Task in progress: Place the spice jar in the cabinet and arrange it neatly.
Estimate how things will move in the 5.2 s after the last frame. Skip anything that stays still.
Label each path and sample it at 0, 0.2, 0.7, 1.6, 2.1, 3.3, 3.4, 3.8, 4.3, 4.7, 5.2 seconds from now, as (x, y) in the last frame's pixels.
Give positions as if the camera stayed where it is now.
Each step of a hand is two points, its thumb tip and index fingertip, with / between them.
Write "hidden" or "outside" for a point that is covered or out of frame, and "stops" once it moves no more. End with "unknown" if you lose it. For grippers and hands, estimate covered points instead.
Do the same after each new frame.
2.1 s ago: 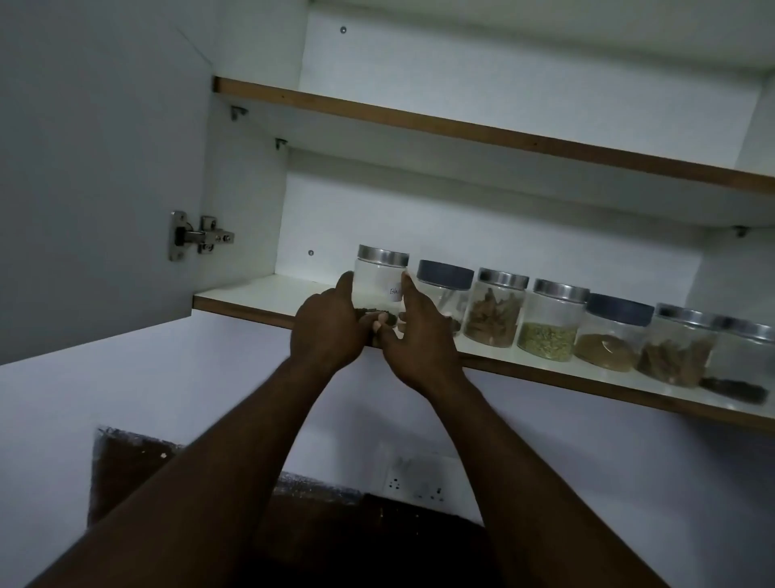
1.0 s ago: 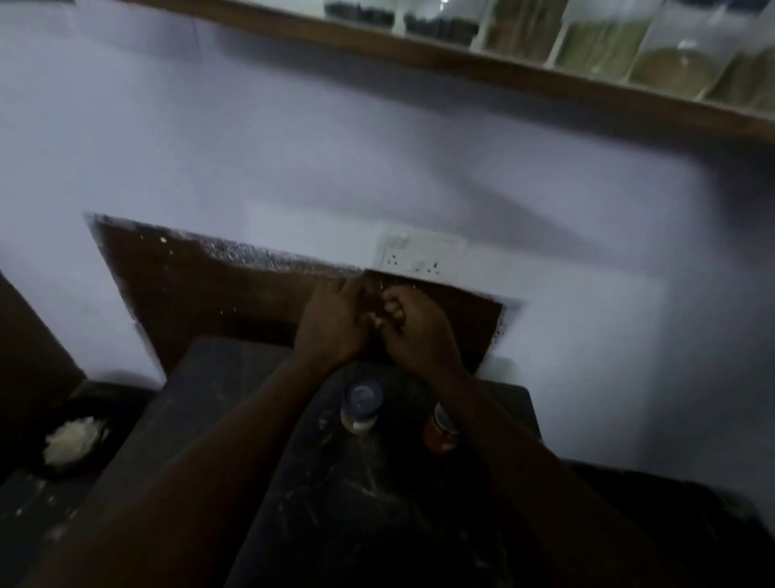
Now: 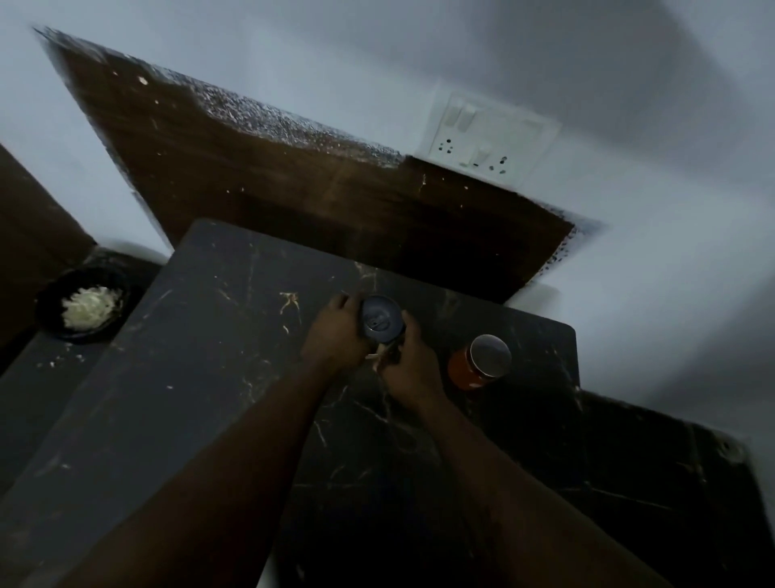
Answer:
steel-lid jar of red chilli powder: (478, 364) (478, 364) hidden hidden hidden (490, 363) (488, 361) (471, 337) hidden hidden hidden
grey-lid jar of garam masala: (381, 325) (364, 296) outside hidden hidden hidden hidden hidden hidden hidden hidden
left hand: (380, 339)/(362, 294) (386, 311)/(346, 278) outside unknown
right hand: (373, 354)/(405, 308) (340, 332)/(394, 277) (184, 45)/outside unknown

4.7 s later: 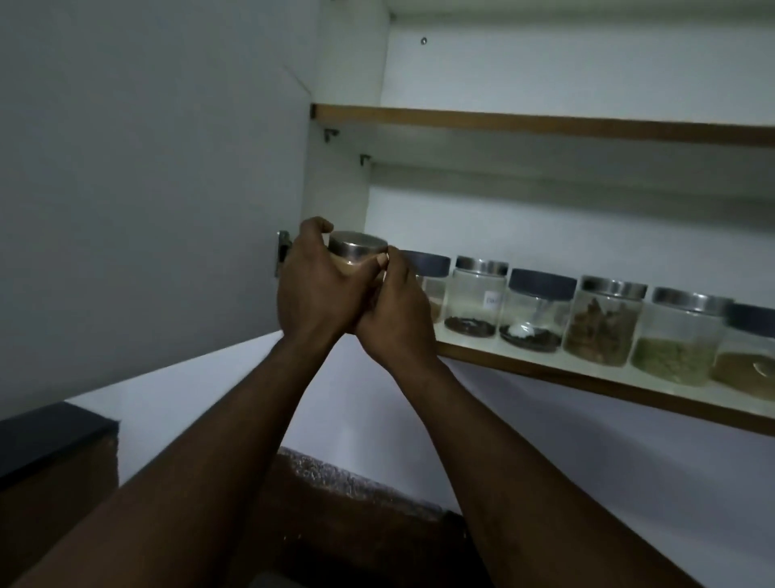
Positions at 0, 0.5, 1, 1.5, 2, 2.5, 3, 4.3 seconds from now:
steel-lid jar of red chilli powder: (356, 267) (351, 274) (349, 273) (376, 281) hidden hidden hidden hidden
grey-lid jar of coriander powder: (748, 353) (748, 353) (748, 353) (748, 353) (761, 342) (721, 336) stops
left hand: (388, 251)/(329, 222) (354, 282)/(328, 279) (390, 329)/(365, 292) (635, 395)/(646, 371) outside outside outside outside
right hand: (349, 299)/(379, 252) (358, 289)/(373, 285) (399, 332)/(407, 331) (643, 415)/(649, 393) outside outside outside outside

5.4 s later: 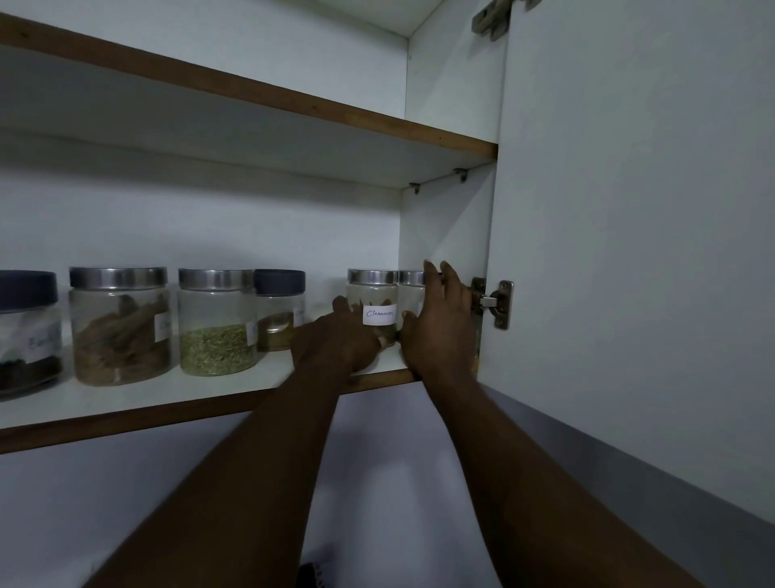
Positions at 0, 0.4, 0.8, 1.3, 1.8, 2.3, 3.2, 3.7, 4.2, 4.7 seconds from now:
grey-lid jar of coriander powder: (280, 309) (280, 309) (280, 309) (280, 309) (280, 309) (274, 309) (274, 305) (288, 306) (313, 307) (321, 306)
steel-lid jar of cloves: (412, 303) (414, 302) (428, 299) (425, 305) stops
left hand: (394, 329)/(341, 299) (376, 335)/(342, 314) (386, 335)/(345, 315) (370, 326)/(343, 314) (368, 327)/(335, 311) (295, 341)/(273, 337) (300, 332)/(235, 303) (302, 329)/(266, 319) (324, 329)/(287, 319) (327, 342)/(299, 327)
right hand: (408, 316)/(430, 262) (412, 326)/(425, 266) (400, 311)/(401, 309) (374, 328)/(405, 349) (375, 330)/(404, 350) (379, 333)/(408, 352) (295, 338)/(315, 288) (298, 329)/(319, 282) (317, 322)/(341, 302) (330, 312)/(349, 305)

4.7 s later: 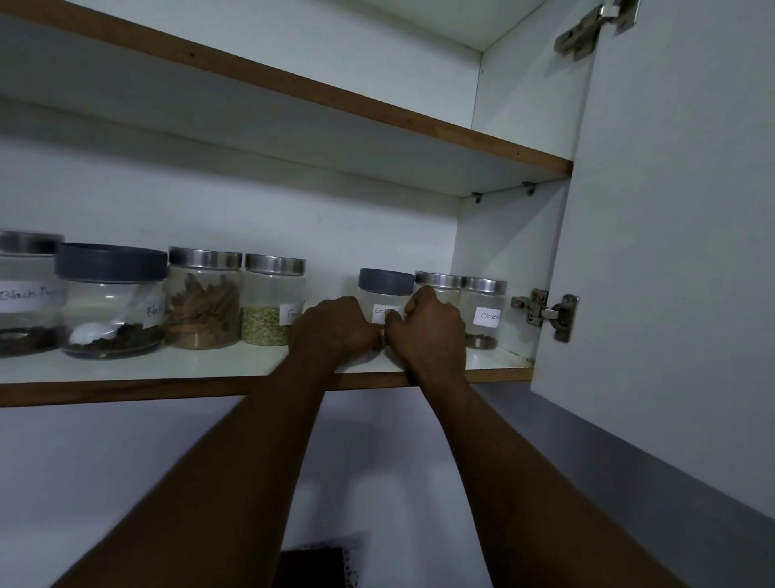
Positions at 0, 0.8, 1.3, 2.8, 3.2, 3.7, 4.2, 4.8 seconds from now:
steel-lid jar of cinnamon: (203, 298) (203, 298) (203, 298) (206, 294) (216, 295) (231, 296) (256, 297) (261, 297)
steel-lid jar of green fennel seeds: (272, 299) (276, 295) (278, 297) (328, 298) stops
left hand: (390, 337)/(362, 320) (298, 341)/(293, 337) (295, 340)/(256, 314) (168, 328)/(159, 327) (214, 315)/(161, 295) (238, 333)/(180, 292) (260, 319)/(218, 289) (264, 318)/(212, 287)
right hand: (395, 310)/(412, 304) (355, 324)/(376, 333) (299, 344)/(315, 277) (257, 345)/(267, 318) (229, 336)/(245, 275) (244, 323)/(265, 281) (254, 316)/(277, 293) (271, 307)/(293, 292)

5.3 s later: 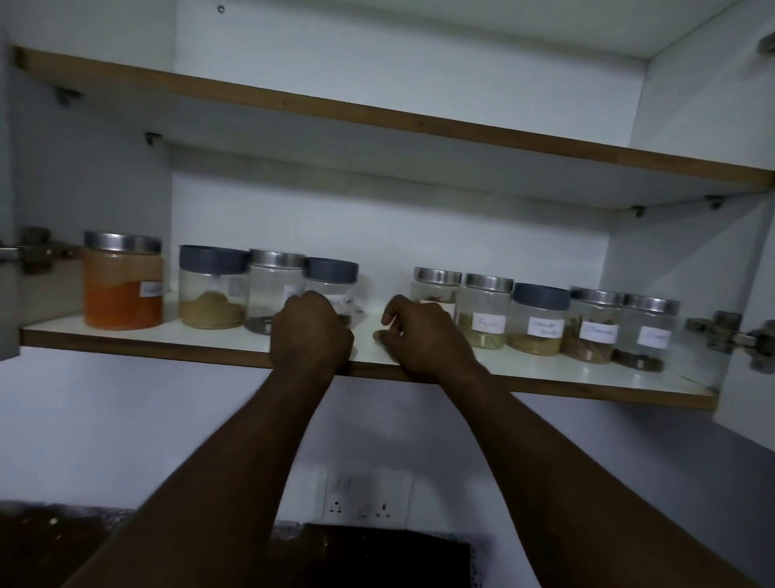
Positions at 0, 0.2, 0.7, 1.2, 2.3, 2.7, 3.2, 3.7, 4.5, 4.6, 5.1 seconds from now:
grey-lid jar of garam masala: (213, 287) (213, 287) (213, 287) (213, 287) (213, 287) (213, 287) (213, 287) (213, 287) (208, 281) (207, 281) (235, 286)
steel-lid jar of black pepper: (274, 290) (274, 290) (274, 290) (274, 290) (307, 287) (317, 289) (304, 288) (307, 288) (299, 287) stops
grey-lid jar of black pepper with spoon: (329, 291) (330, 292) (366, 299) (373, 297) stops
left hand: (330, 332)/(320, 321) (340, 328)/(323, 319) (351, 320)/(336, 311) (345, 324)/(338, 314) (295, 326)/(279, 307) (299, 325)/(288, 302) (289, 330)/(278, 320) (286, 328)/(281, 320) (212, 323)/(194, 295) (195, 321)/(176, 293) (223, 322)/(194, 303)
right hand: (375, 333)/(386, 323) (343, 328)/(365, 289) (354, 318)/(387, 288) (372, 308)/(403, 278) (301, 317)/(329, 276) (310, 310)/(347, 272) (318, 305)/(344, 275) (313, 312)/(336, 295) (261, 322)/(274, 317) (227, 322)/(242, 291) (248, 299)/(267, 266)

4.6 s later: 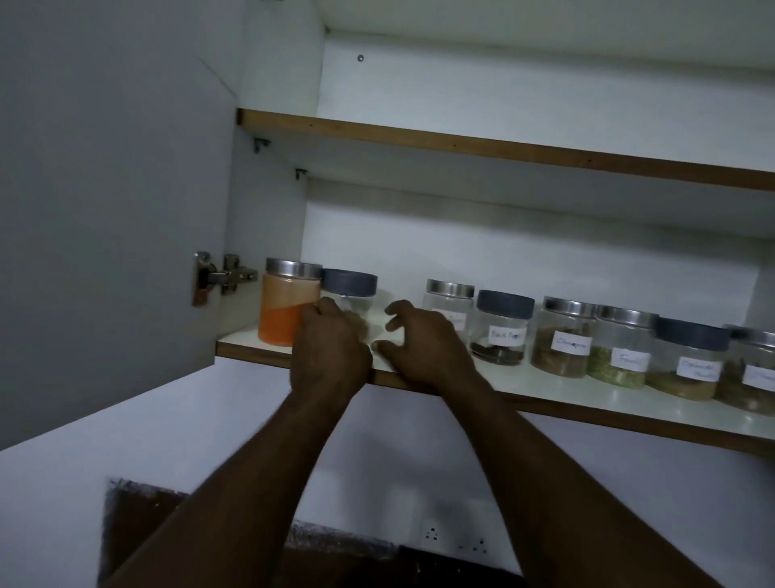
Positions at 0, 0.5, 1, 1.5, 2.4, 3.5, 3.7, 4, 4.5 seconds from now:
steel-lid jar of red chilli powder: (288, 302) (288, 302) (288, 302) (288, 302) (288, 302) (334, 301) stops
grey-lid jar of garam masala: (348, 303) (369, 308) (370, 310) (386, 309) (394, 310) stops
left hand: (351, 341)/(335, 315) (368, 343)/(340, 323) (378, 338)/(335, 305) (384, 335)/(356, 316) (373, 334)/(357, 321) (339, 331)/(314, 297) (337, 328)/(315, 295) (338, 324)/(310, 292) (335, 330)/(299, 297)
right hand: (376, 344)/(385, 315) (393, 322)/(408, 292) (391, 329)/(410, 290) (388, 319)/(413, 298) (405, 315)/(423, 297) (322, 312)/(361, 284) (325, 312)/(359, 287) (332, 308)/(360, 290) (340, 305)/(368, 291)

